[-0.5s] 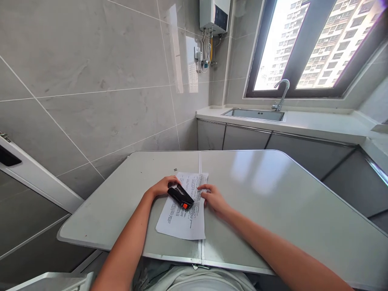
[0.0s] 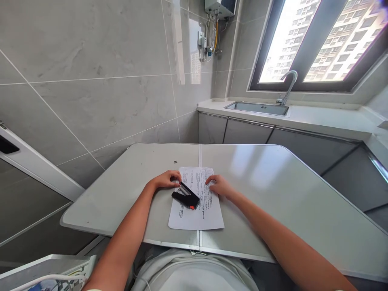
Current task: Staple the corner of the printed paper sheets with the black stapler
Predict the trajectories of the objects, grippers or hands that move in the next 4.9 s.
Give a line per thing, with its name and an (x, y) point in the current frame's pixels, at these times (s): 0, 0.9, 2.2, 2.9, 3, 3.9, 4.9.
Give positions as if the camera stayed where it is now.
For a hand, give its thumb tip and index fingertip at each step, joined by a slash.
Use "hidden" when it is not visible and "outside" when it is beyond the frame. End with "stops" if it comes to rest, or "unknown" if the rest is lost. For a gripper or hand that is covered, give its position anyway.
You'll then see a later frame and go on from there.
black stapler: (186, 197) (185, 197) (224, 195) (228, 211) (230, 215) (219, 188) (215, 186)
printed paper sheets: (196, 197) (195, 198) (191, 193) stops
left hand: (180, 187)/(180, 185) (179, 186)/(169, 179) (202, 204)/(211, 191) (203, 193)/(205, 175) (203, 191)/(204, 175) (202, 196)/(207, 178) (197, 201)/(207, 196)
right hand: (212, 189)/(207, 185) (190, 206)/(185, 185) (223, 202)/(225, 197) (229, 222)/(225, 217) (231, 226)/(224, 221) (211, 197)/(210, 187) (215, 189)/(205, 180)

